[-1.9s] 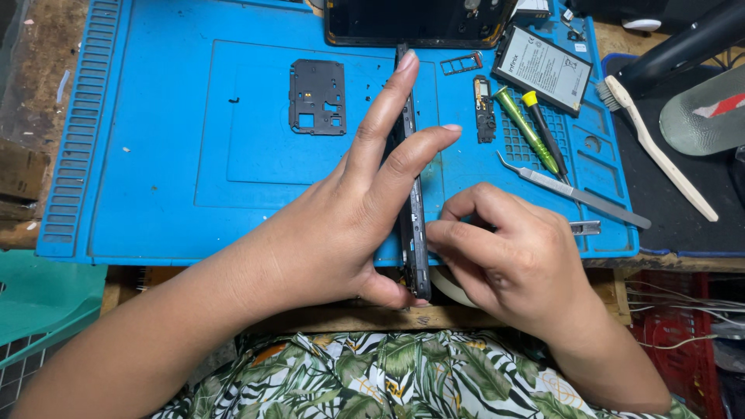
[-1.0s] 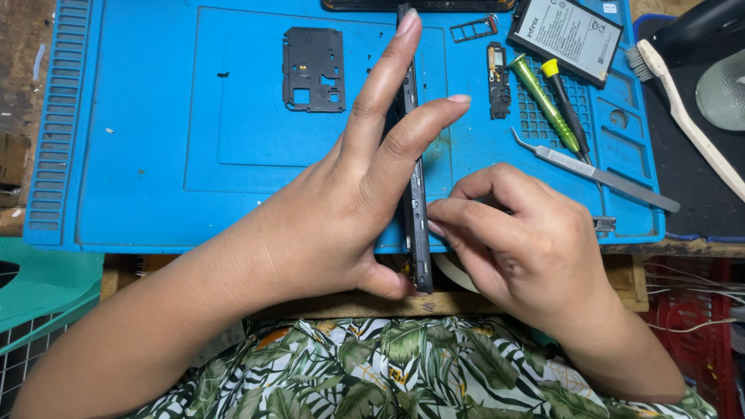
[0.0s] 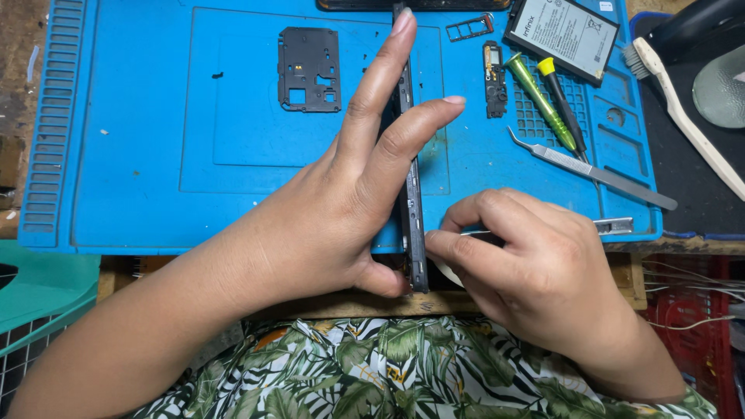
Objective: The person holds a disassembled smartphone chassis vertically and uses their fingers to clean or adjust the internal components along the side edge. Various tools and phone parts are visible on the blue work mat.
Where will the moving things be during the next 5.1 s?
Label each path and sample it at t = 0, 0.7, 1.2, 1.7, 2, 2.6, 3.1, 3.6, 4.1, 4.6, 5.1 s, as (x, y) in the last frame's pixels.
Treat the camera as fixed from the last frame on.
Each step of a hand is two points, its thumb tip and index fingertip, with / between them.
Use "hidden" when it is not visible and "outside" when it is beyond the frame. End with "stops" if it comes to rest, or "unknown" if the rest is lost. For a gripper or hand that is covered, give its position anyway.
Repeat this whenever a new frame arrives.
silver utility knife: (527, 232) (527, 233) (527, 226) (523, 232) (519, 237) (532, 216) (522, 224) (522, 215) (518, 195) (515, 220) (517, 222)
right hand: (450, 257)/(432, 240) (452, 263)/(434, 249) (452, 254)/(432, 234) (450, 265)/(427, 246) (443, 271)/(428, 252) (449, 224)/(447, 200) (435, 227)/(448, 218) (453, 215)/(446, 195) (469, 210)/(458, 197) (442, 237)/(438, 224) (432, 231)/(435, 217)

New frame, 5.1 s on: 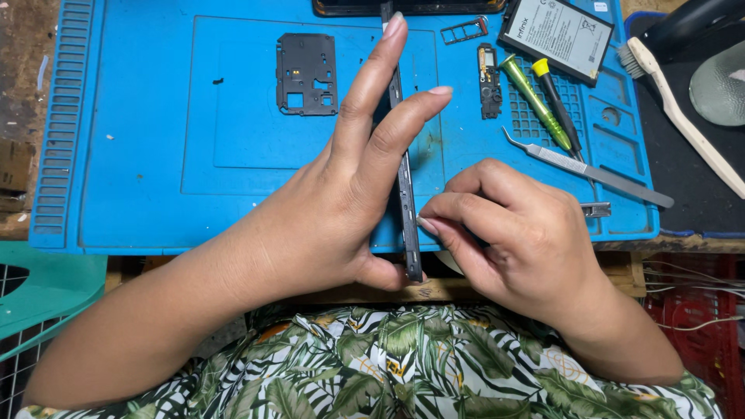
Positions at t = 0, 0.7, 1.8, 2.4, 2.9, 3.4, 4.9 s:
silver utility knife: (512, 214) (516, 218) (517, 219) (517, 219) (515, 219) (518, 221) (525, 225)
right hand: (429, 224)/(431, 210) (432, 242)/(428, 223) (431, 249)/(431, 236) (437, 245)/(434, 227) (433, 242)/(435, 226) (436, 241)/(436, 223) (449, 251)/(438, 238)

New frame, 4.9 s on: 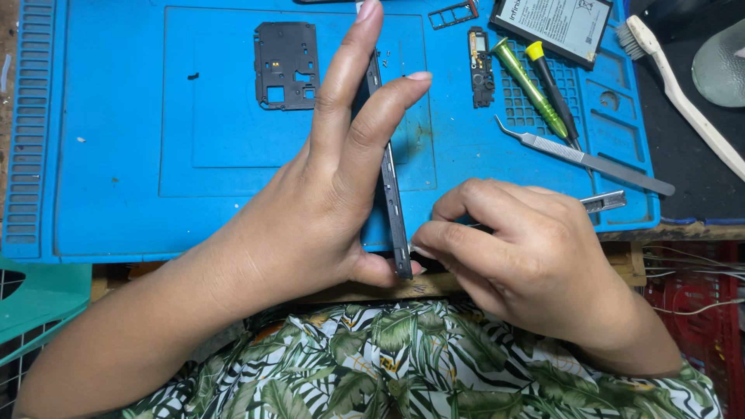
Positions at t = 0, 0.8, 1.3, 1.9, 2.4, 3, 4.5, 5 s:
black smartphone chassis: (387, 149) (384, 148) (385, 145) (388, 146) (388, 148) (394, 154) (366, 122) (323, 143)
silver utility knife: (517, 223) (515, 225) (511, 225) (527, 189) (527, 197) (480, 255) (573, 216) (550, 199)
left hand: (406, 285)/(428, 86) (415, 263)/(422, 86) (413, 265)/(425, 83) (406, 272)/(421, 83) (404, 272)/(405, 61) (410, 284)/(385, 61) (389, 162)/(341, 53) (359, 258)/(289, 86)
right hand: (438, 251)/(426, 239) (441, 253)/(426, 239) (434, 257)/(426, 242) (454, 188)/(453, 163) (437, 201)/(442, 161) (420, 288)/(430, 205) (424, 262)/(434, 248) (476, 147)/(454, 106)

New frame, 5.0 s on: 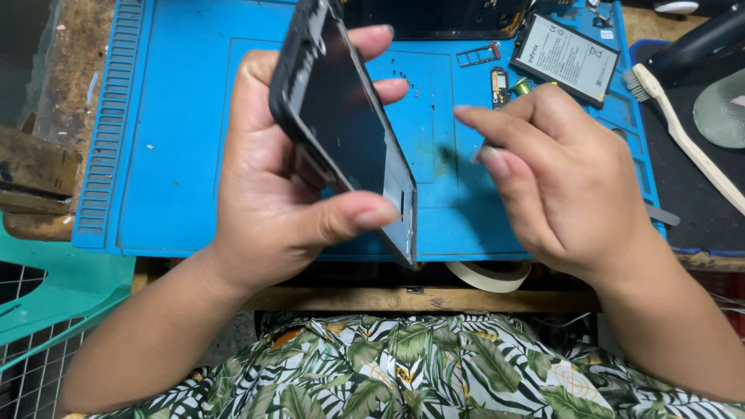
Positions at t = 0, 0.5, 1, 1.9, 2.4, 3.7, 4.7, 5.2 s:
black smartphone chassis: (352, 128) (394, 150) (391, 138) (394, 142) (398, 144) (399, 145) (398, 130) (421, 114)
silver utility knife: (552, 192) (528, 174) (512, 153) (526, 154) (526, 156) (531, 161) (529, 166) (509, 169)
left hand: (378, 219)/(326, 88) (391, 124)/(365, 49) (389, 88)/(371, 38) (404, 112)/(371, 43) (403, 119)/(375, 46) (403, 122)/(377, 39) (402, 116)/(358, 16) (444, 104)/(413, 22)
right hand: (483, 147)/(464, 111) (464, 177)/(445, 157) (444, 150)/(441, 136) (433, 161)/(430, 148) (442, 174)/(433, 160) (453, 175)/(432, 160) (461, 180)/(433, 166) (454, 188)/(425, 170)

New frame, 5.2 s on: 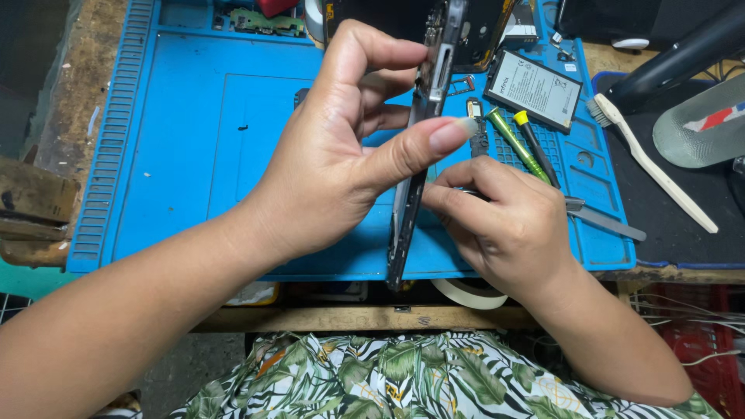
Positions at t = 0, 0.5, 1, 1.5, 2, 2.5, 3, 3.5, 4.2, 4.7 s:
black smartphone chassis: (421, 145) (412, 142) (413, 142) (416, 138) (412, 134) (410, 133) (411, 137) (413, 136) (407, 135) (407, 140)
silver utility knife: (498, 194) (518, 185) (520, 158) (507, 159) (490, 163) (501, 141) (504, 165) (484, 183) (502, 141) (505, 146)
left hand: (442, 137)/(413, 69) (420, 139)/(404, 77) stops
right hand: (448, 212)/(422, 195) (443, 186)/(441, 163) (453, 155)/(450, 134) (463, 161)/(458, 149) (449, 172)/(461, 146) (487, 153)/(467, 132) (462, 173)/(460, 159) (465, 199)/(458, 186) (475, 152)/(445, 108) (444, 138)/(444, 119)

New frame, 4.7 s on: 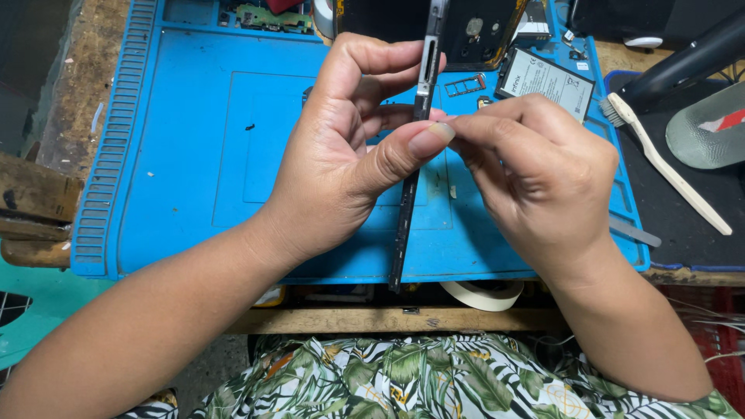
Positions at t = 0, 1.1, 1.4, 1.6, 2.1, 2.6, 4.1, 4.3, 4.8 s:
silver utility knife: (518, 145) hidden hidden (512, 182) (512, 187) (520, 171) (512, 180) (508, 185) (509, 188)
right hand: (454, 137)/(455, 118) (448, 154)/(448, 137) (449, 154)/(449, 141) (448, 172)/(442, 154) (449, 189)/(430, 168) (453, 159)/(450, 145) (446, 169)/(440, 154) (455, 187)/(434, 169) (453, 191)/(429, 176)

